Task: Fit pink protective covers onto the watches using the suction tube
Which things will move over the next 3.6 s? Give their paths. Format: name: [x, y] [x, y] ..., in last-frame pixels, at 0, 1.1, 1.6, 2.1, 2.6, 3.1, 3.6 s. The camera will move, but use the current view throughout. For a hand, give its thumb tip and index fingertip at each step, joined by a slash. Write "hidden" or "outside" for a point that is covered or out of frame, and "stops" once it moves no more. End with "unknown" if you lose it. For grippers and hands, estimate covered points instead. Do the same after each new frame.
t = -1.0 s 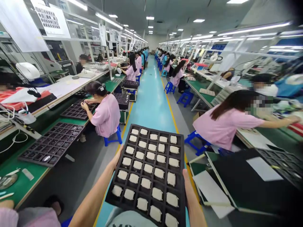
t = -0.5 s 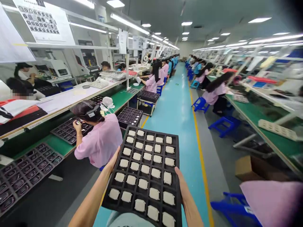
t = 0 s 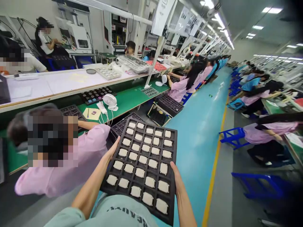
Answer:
black foam tray of white covers: [142, 163] [146, 103] [145, 101] [140, 102] [136, 98] [135, 97] [139, 90]
left hand: [121, 137]/[130, 142] [132, 101]/[137, 104] [148, 106]/[144, 111] [147, 105]/[143, 110] [138, 106]/[136, 112] unknown
right hand: [170, 157]/[165, 154] [152, 97]/[151, 99] unknown

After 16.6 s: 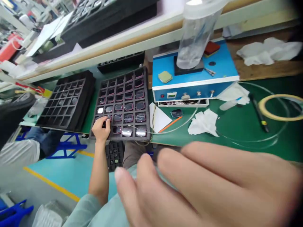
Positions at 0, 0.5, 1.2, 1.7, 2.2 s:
clear suction tube with metal tip: [159, 133] [143, 142] [148, 133] [143, 125] [159, 126]
left hand: [107, 120]/[107, 119] [107, 125]/[107, 123] [108, 136]/[110, 132] [136, 130]/[139, 131] [136, 125]/[139, 118]

